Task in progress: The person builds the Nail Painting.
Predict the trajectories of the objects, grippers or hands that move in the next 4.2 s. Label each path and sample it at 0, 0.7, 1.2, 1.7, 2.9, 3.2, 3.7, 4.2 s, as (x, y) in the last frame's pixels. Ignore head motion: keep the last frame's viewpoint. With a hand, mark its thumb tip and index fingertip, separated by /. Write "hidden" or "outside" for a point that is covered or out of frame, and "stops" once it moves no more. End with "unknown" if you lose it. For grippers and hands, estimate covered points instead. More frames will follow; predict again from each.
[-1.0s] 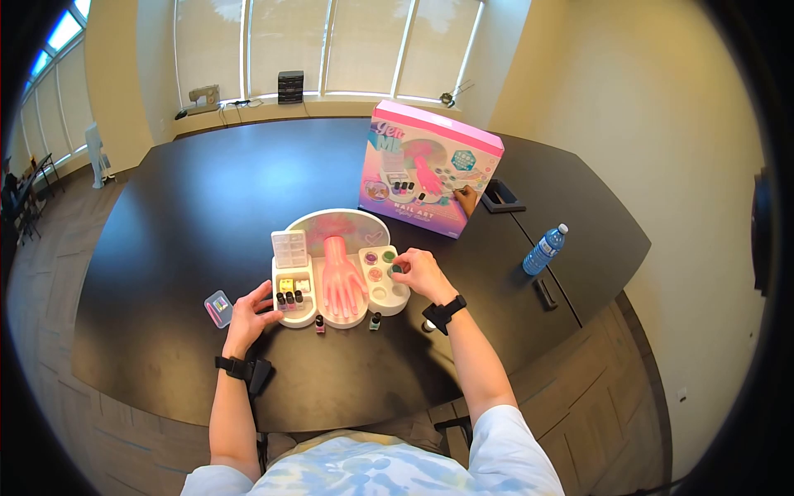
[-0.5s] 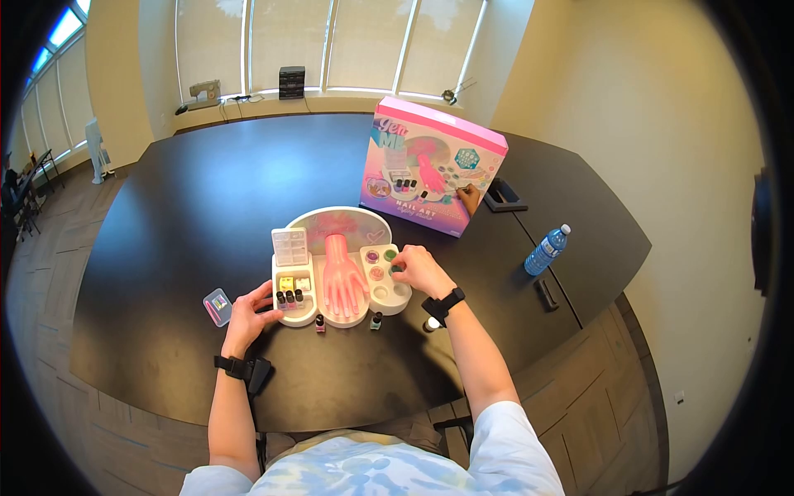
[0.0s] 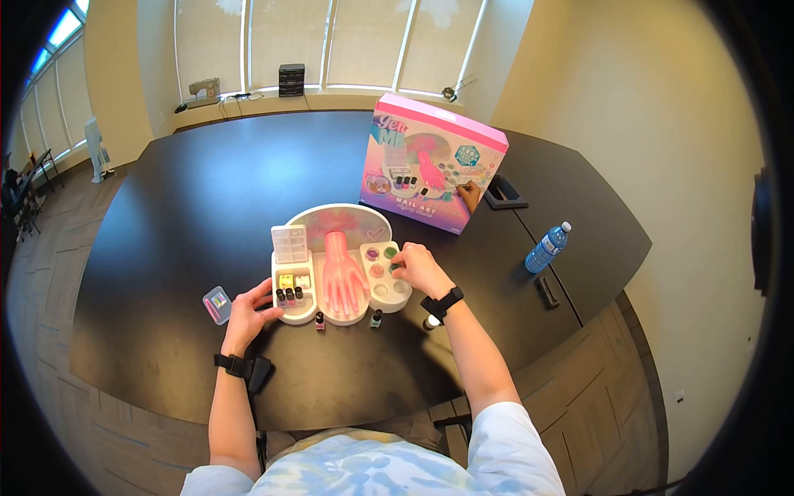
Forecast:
silver glitter pot: hidden (432, 321) (432, 320) (431, 313) (380, 287) stops
right hand: (396, 272)/(394, 259) (425, 264)/(428, 248) (433, 328)/(431, 307) (430, 318)/(432, 304) (380, 290)/(383, 283) (381, 291)/(385, 286) (383, 290)/(385, 287) (411, 277)/(410, 269)

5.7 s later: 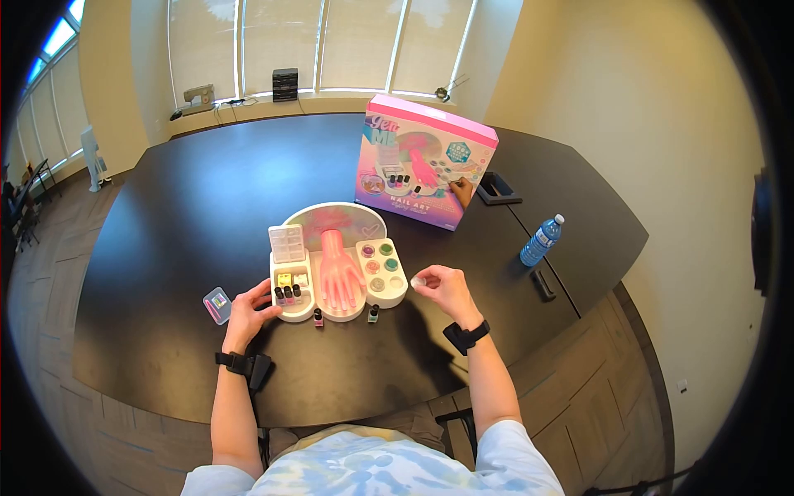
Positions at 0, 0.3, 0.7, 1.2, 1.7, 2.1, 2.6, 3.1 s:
white glitter pot: (417, 283) (400, 280) stops
right hand: (416, 282)/(419, 275) (401, 279)/(403, 270) (398, 283)/(396, 270) (398, 277)/(397, 272) (397, 278)/(397, 272) (398, 278)/(397, 272) (524, 263)/(528, 265) (533, 285)/(555, 271)

